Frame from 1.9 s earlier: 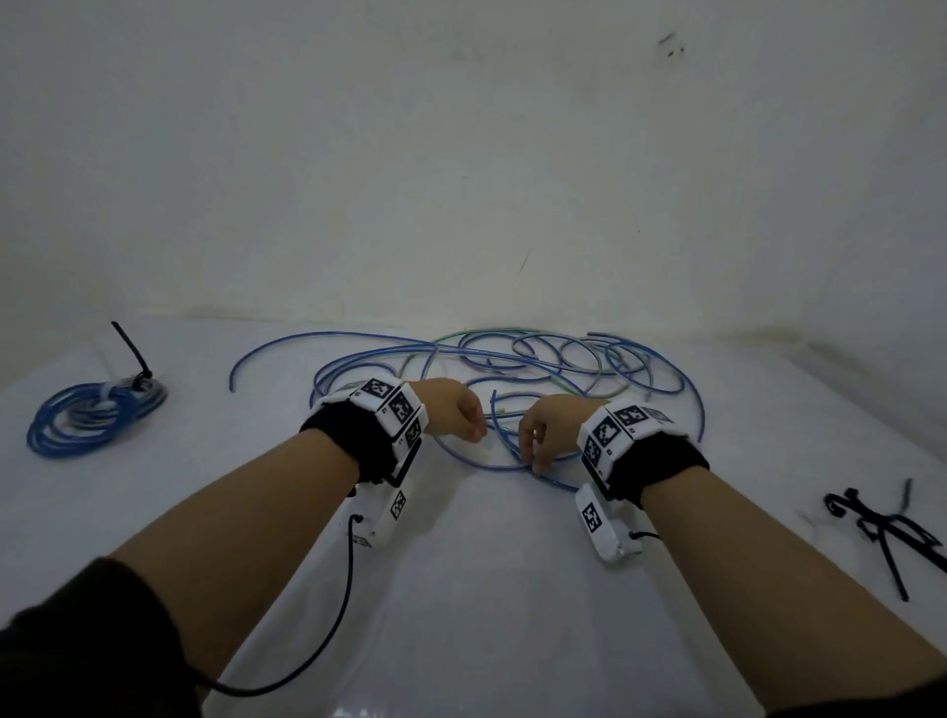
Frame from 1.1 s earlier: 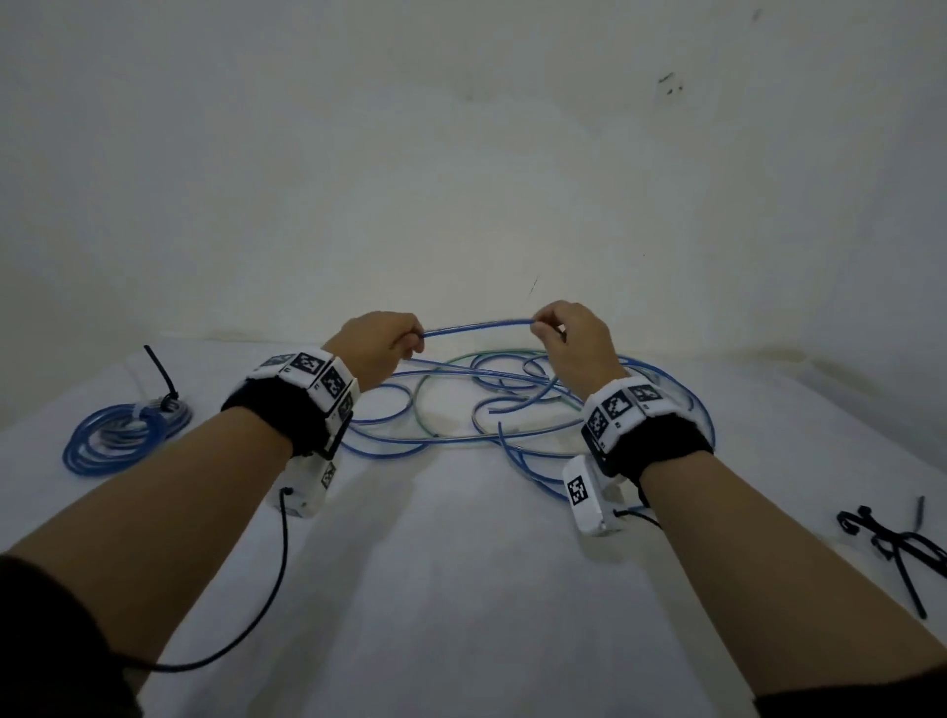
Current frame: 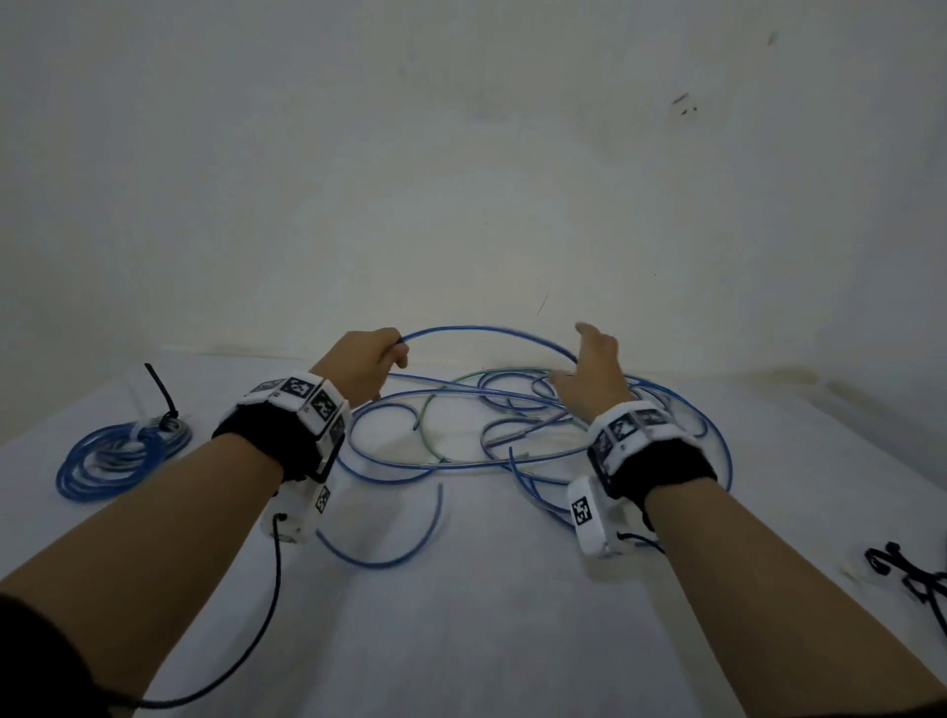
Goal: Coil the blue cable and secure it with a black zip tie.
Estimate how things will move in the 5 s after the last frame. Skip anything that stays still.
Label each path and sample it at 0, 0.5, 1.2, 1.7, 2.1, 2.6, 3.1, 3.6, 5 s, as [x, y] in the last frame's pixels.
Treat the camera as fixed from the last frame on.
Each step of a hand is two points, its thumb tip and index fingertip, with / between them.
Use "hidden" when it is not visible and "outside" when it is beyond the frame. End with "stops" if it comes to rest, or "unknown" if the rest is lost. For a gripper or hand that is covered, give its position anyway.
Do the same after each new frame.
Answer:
blue cable: [485, 329] [471, 325] [481, 336] [509, 326] [516, 308] [484, 317] [458, 342] [498, 362] [475, 327]
left hand: [400, 342]/[401, 364] [415, 330]/[414, 339] [460, 334]/[471, 349] [475, 340]/[490, 354] [492, 389]/[506, 400] [454, 286]/[485, 297] [467, 351]/[470, 381] [489, 343]/[480, 378] [489, 351]/[496, 363]
right hand: [553, 369]/[571, 332] [517, 343]/[531, 286] [493, 336]/[488, 323] [530, 318]/[521, 322] [578, 309]/[567, 313] [539, 369]/[520, 342] [483, 374]/[477, 369] [512, 352]/[504, 369] [506, 382]/[491, 373]

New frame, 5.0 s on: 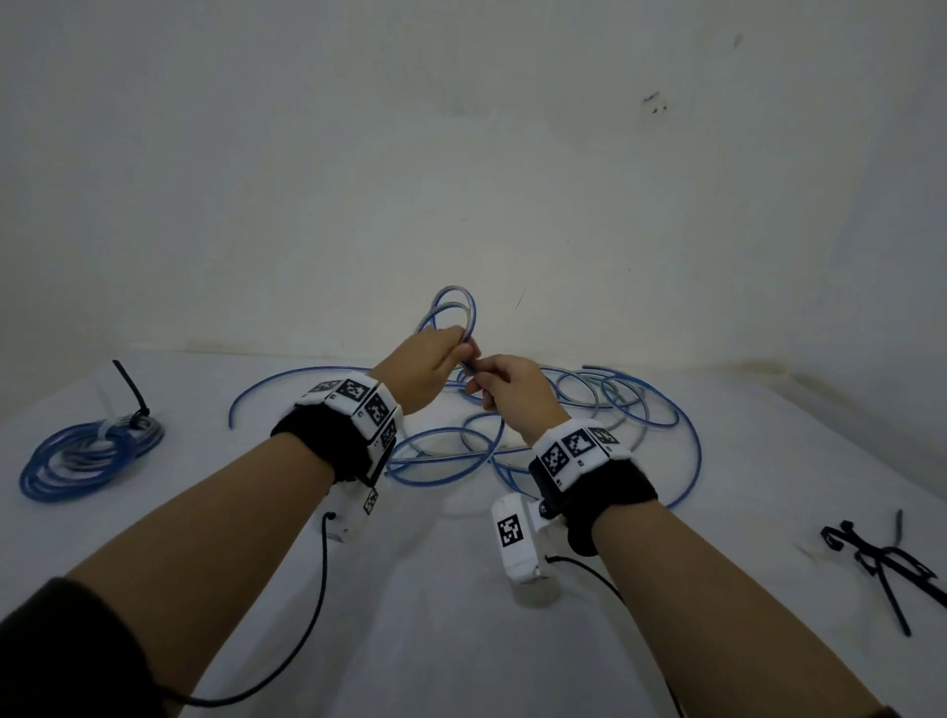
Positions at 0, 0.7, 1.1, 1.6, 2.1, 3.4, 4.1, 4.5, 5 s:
blue cable: [451, 320] [397, 325] [327, 309] [470, 315] [455, 343] [480, 369] [477, 363] [461, 339] [458, 346]
left hand: [465, 344]/[472, 355] [411, 348]/[410, 354] [341, 315]/[331, 321] [424, 394]/[413, 422] [438, 302]/[440, 332] [475, 349]/[481, 380] [457, 326]/[472, 347] [430, 297]/[454, 314] [441, 302]/[468, 316]
right hand: [482, 374]/[467, 366] [510, 371]/[500, 372] [532, 389]/[527, 388] [548, 343]/[529, 340] [496, 358]/[486, 355] [499, 340]/[499, 354] [522, 355]/[529, 355] [487, 390]/[474, 381] [484, 378]/[481, 376]

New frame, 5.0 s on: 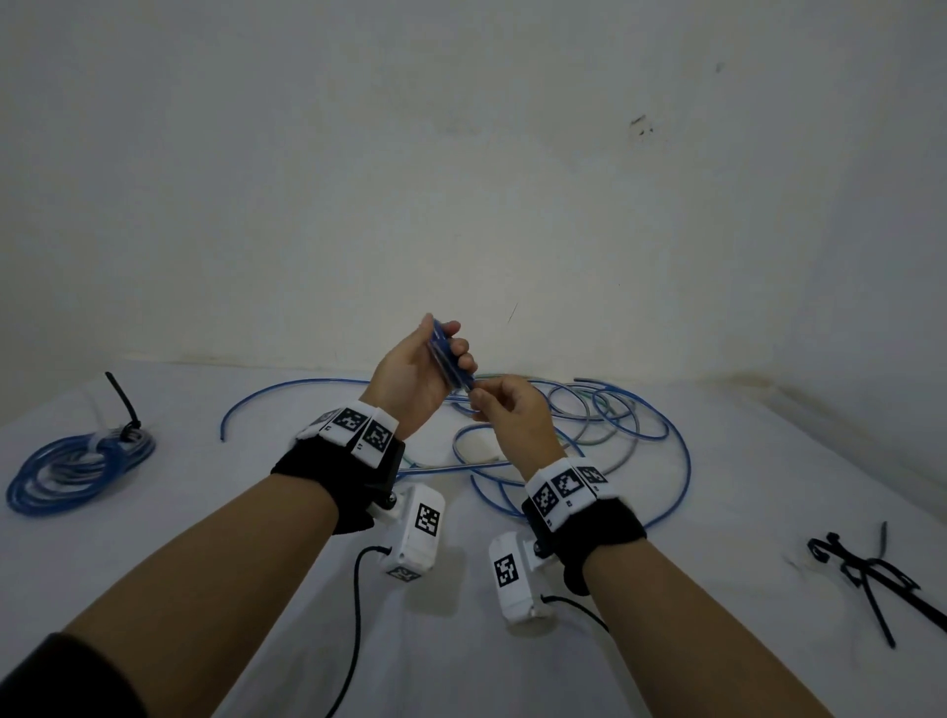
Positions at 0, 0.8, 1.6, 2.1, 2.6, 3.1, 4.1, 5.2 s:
blue cable: [450, 360] [491, 412] [689, 421] [834, 477] [803, 477] [714, 430] [500, 406] [468, 404]
black zip tie: hidden hidden hidden hidden [834, 562] [794, 465] [530, 344] [505, 349]
left hand: [433, 317]/[460, 331] [495, 346]/[504, 387] [673, 373]/[689, 405] [815, 424]/[832, 457] [787, 424]/[803, 457] [696, 387]/[709, 415] [491, 362]/[497, 381] [452, 356]/[456, 372]
right hand: [476, 391]/[472, 390] [507, 366]/[491, 358] [716, 383]/[711, 381] [882, 497]/[857, 493] [833, 540]/[799, 545] [813, 441]/[784, 413] [541, 389]/[529, 380] [486, 377]/[477, 369]

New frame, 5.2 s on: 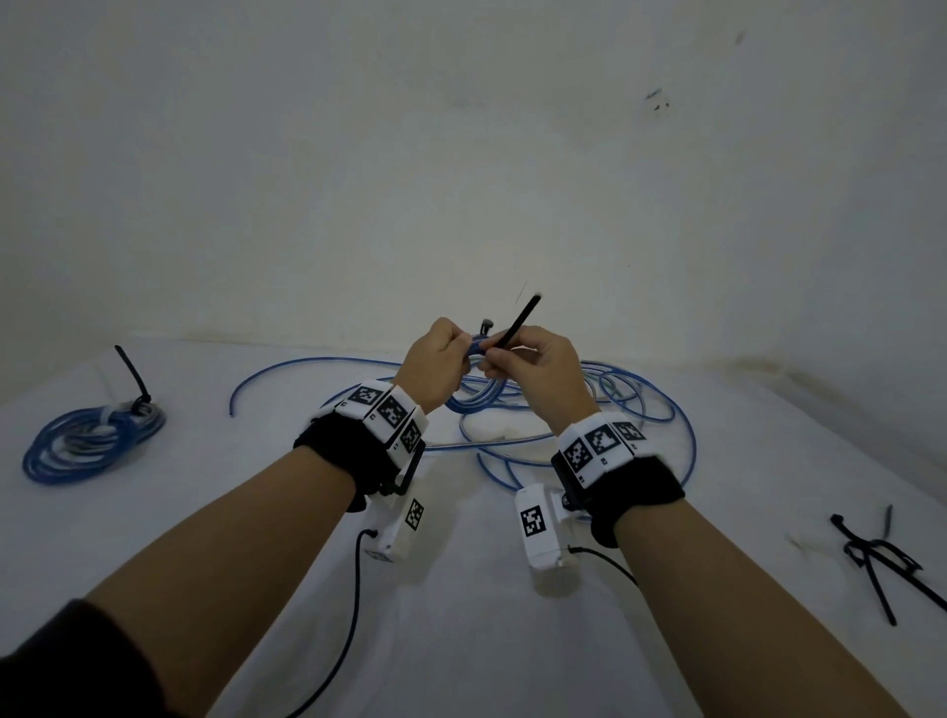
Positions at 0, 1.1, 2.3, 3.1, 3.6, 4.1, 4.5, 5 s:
black zip tie: [513, 326] [494, 326] [487, 345] [515, 334] [516, 326] [502, 332] [491, 322] [483, 322]
left hand: [460, 333]/[464, 349] [460, 324]/[469, 314] [473, 345]/[482, 339] [482, 350]/[494, 347] [495, 347]/[505, 351] [490, 349]/[493, 339] [478, 338]/[480, 332] [471, 339]/[471, 339]
right hand: [493, 354]/[485, 346] [500, 322]/[494, 337] [497, 335]/[492, 333] [513, 332]/[514, 339] [510, 325]/[517, 331] [498, 323]/[496, 340] [485, 323]/[479, 335] [480, 331]/[475, 337]

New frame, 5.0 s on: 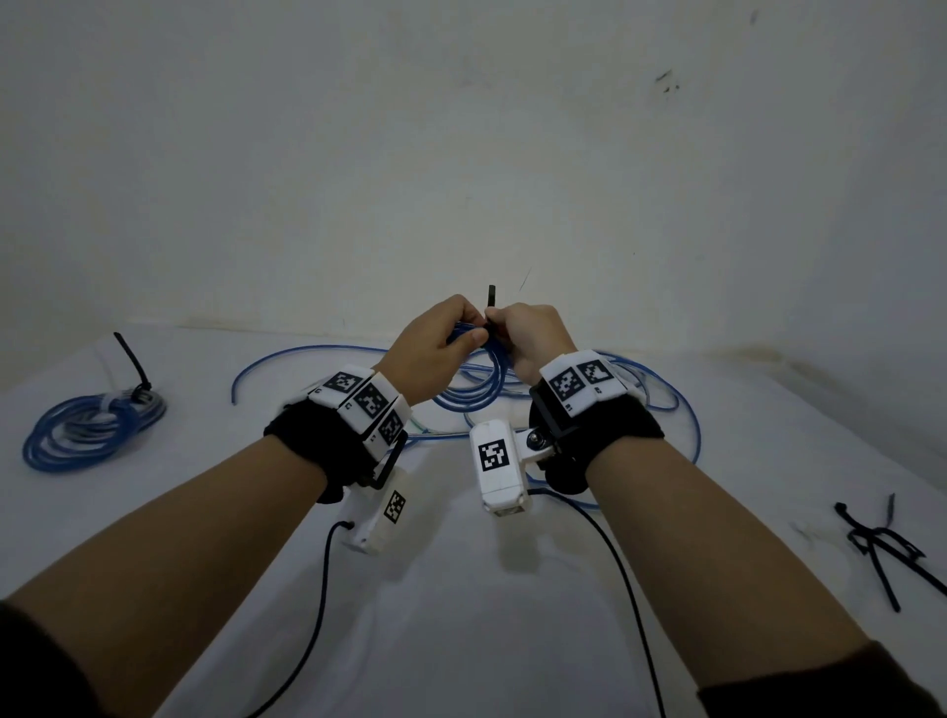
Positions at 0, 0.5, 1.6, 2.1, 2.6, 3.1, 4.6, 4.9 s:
blue cable: [472, 370] [440, 350] [88, 406] [42, 468] stops
black zip tie: [491, 309] [443, 301] [132, 345] [52, 410] stops
blue cable: [448, 437] [448, 437] [448, 437] [448, 437] [448, 437] [477, 423] [531, 375] [515, 307]
left hand: [481, 326]/[480, 327] [444, 307]/[443, 304] [53, 338]/[65, 346] [25, 289]/[37, 293] [393, 350]/[389, 357] [453, 415]/[443, 415] [493, 389]/[498, 406] [471, 313]/[497, 329]
right hand: [488, 319]/[484, 324] [462, 302]/[461, 316] [142, 403]/[149, 389] [114, 413]/[115, 427] [452, 412]/[450, 414] [500, 420]/[497, 427] [578, 355]/[569, 349] [546, 354]/[539, 343]

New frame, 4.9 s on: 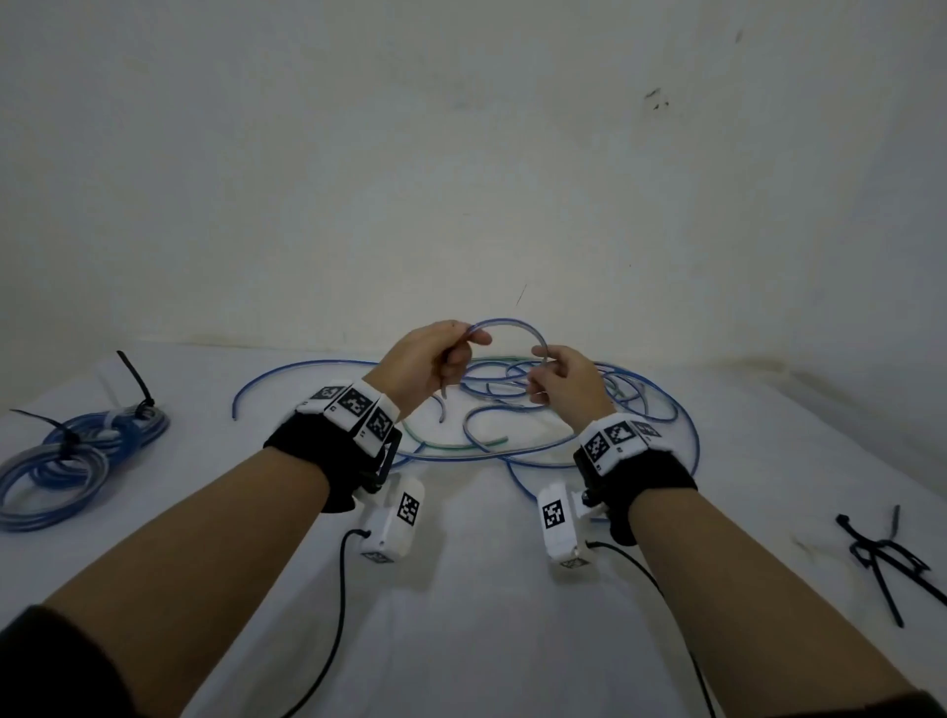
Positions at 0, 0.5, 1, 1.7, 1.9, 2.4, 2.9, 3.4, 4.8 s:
blue cable: [506, 321] [485, 266] [424, 266] [409, 367] [456, 354] [469, 298] [479, 281] [432, 297] [471, 261]
left hand: [462, 328]/[487, 343] [442, 310]/[467, 320] [387, 297]/[410, 299] [387, 352]/[394, 356] [431, 360]/[431, 384] [406, 330]/[414, 352] [448, 338]/[453, 363] [358, 267]/[376, 292] [382, 300]/[390, 314]
right hand: [540, 367]/[532, 356] [513, 325]/[498, 311] [440, 376]/[423, 365] [479, 374]/[477, 372] [502, 342]/[510, 353] [534, 332]/[532, 336] [539, 334]/[527, 334] [529, 359]/[511, 376] [562, 290]/[557, 275]

